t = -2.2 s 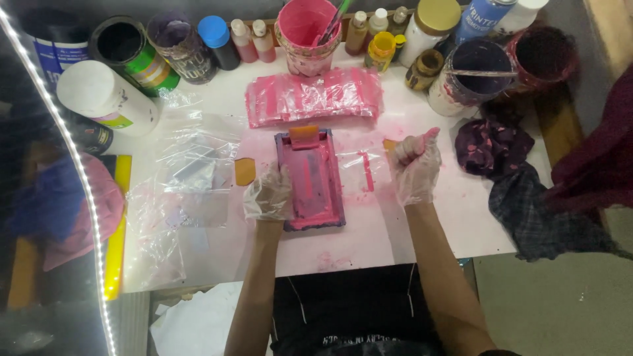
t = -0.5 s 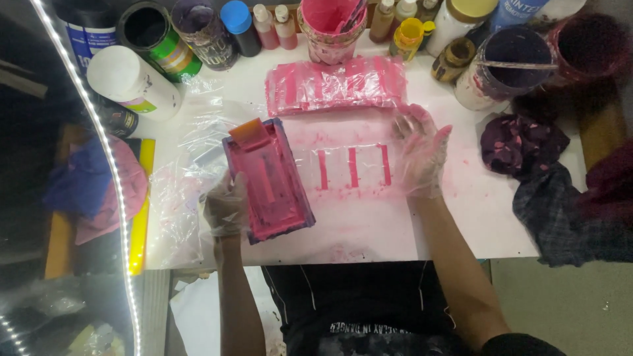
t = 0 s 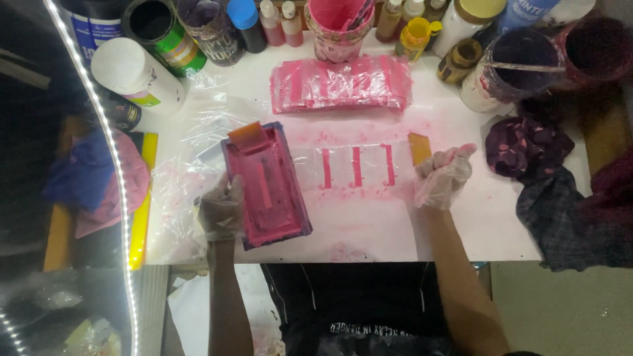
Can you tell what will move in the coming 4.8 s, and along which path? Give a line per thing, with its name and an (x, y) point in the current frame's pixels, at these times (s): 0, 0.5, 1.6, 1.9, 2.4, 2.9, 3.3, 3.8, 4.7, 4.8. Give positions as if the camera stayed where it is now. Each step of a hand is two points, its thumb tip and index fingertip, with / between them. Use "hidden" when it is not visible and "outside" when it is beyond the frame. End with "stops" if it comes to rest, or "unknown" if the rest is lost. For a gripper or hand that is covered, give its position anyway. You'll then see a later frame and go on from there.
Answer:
small screen-printing frame with pink ink: (266, 184) (301, 168) (297, 167) (298, 168) (299, 167) (304, 169) (306, 170) (305, 170) (301, 169) (300, 173)
small orange squeegee: (248, 136) (293, 120) (294, 124) (293, 125) (294, 124) (295, 126) (296, 130) (303, 161) (298, 152) (300, 169)
left hand: (247, 176)/(234, 175) (281, 154)/(274, 151) (284, 156)/(275, 150) (281, 155)/(269, 147) (279, 158)/(270, 151) (280, 158)/(271, 149) (282, 151)/(272, 148) (282, 165)/(272, 153) (282, 158)/(272, 149) (282, 155)/(272, 145)
right hand: (475, 144)/(447, 165) (314, 169)/(321, 158) (306, 180)/(310, 168) (304, 181)/(310, 168) (312, 173)/(316, 166) (297, 120)/(302, 115) (297, 128)/(303, 122) (310, 168)/(316, 160) (293, 168)/(300, 165) (299, 181)/(303, 176)

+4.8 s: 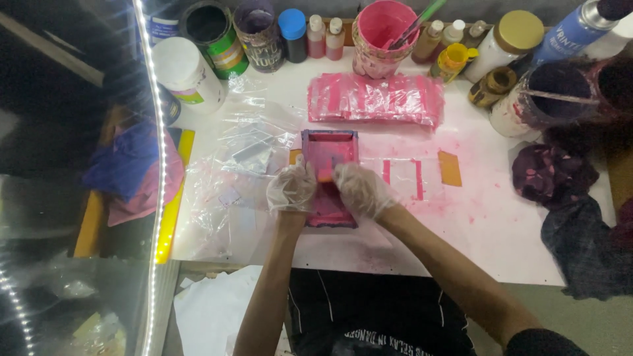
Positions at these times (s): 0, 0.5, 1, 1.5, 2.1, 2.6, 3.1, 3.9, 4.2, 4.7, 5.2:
small orange squeegee: (329, 176) (332, 196) (326, 154) (333, 203) (343, 169) (332, 147) (331, 205) (332, 165) (334, 202) (332, 147) (333, 203)
right hand: (328, 188)/(331, 183) (336, 203)/(339, 198) (319, 159)/(330, 156) (327, 213)/(336, 207) (337, 172)/(349, 175) (333, 153)/(339, 148) (328, 210)/(337, 207) (338, 161)/(341, 172) (333, 205)/(341, 207) (321, 164)/(326, 163) (334, 208)/(339, 215)

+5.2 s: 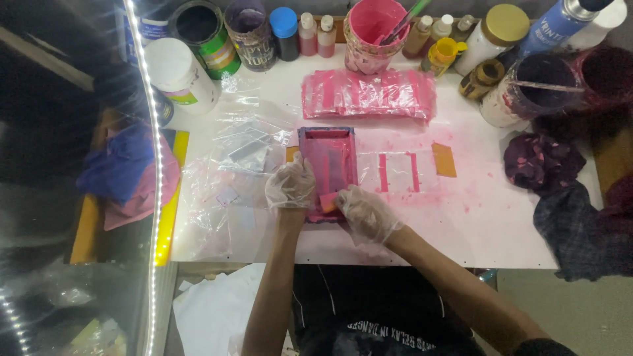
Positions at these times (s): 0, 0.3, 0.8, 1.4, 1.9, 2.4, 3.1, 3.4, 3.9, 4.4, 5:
small orange squeegee: (331, 202) (331, 182) (326, 162) (338, 164) (329, 161) (335, 206) (327, 157) (331, 199) (329, 151) (331, 188) (326, 141)
left hand: (307, 161)/(298, 154) (306, 159)/(298, 153) (309, 174)/(303, 155) (312, 180)/(307, 155) (307, 160)/(300, 156) stops
right hand: (332, 207)/(337, 213) (328, 190)/(331, 190) (323, 177)/(326, 172) (338, 169)/(337, 176) (332, 159)/(334, 160) (330, 205)/(338, 206) (327, 161)/(332, 160) (336, 202)/(341, 204) (327, 154)/(336, 160) (339, 186)/(346, 195) (325, 157)/(331, 166)

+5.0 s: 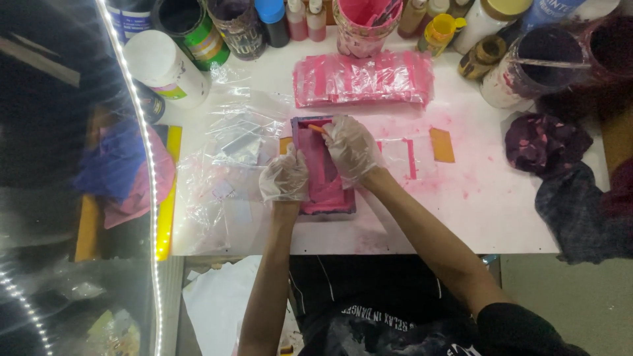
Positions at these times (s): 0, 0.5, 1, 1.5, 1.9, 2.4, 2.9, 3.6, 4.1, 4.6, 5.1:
small orange squeegee: (318, 130) (323, 176) (322, 172) (321, 155) (324, 196) (320, 152) (320, 174) (317, 121) (323, 121) stops
left hand: (301, 147)/(293, 144) (301, 150)/(290, 147) (302, 144)/(289, 150) (307, 145)/(294, 145) (299, 148)/(289, 145) (302, 152)/(293, 145) (300, 150)/(291, 144) (302, 150)/(295, 148) (303, 151)/(287, 144) (293, 151)/(307, 169) (300, 140)/(316, 122)
right hand: (318, 146)/(326, 154) (324, 184)/(332, 190) (323, 175)/(324, 175) (319, 154)/(330, 152) (331, 190)/(341, 186) (321, 151)/(330, 145) (326, 183)/(333, 179) (317, 124)/(322, 118) (374, 112)/(367, 113) (415, 116)/(411, 115) (357, 224)/(367, 174)

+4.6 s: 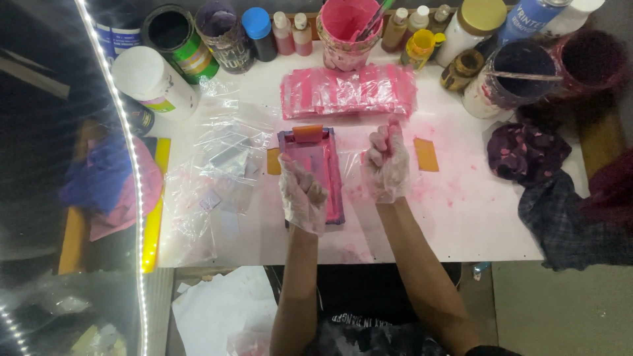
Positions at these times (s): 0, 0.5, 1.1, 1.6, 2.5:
left hand: (276, 162)/(291, 179) (283, 151)/(297, 134) (266, 138)/(282, 166) (286, 160)/(282, 155) (291, 167)/(280, 165)
right hand: (396, 126)/(391, 125) (338, 233)/(348, 183) (384, 178)/(371, 200) (338, 150)/(339, 152) (367, 126)/(356, 105)

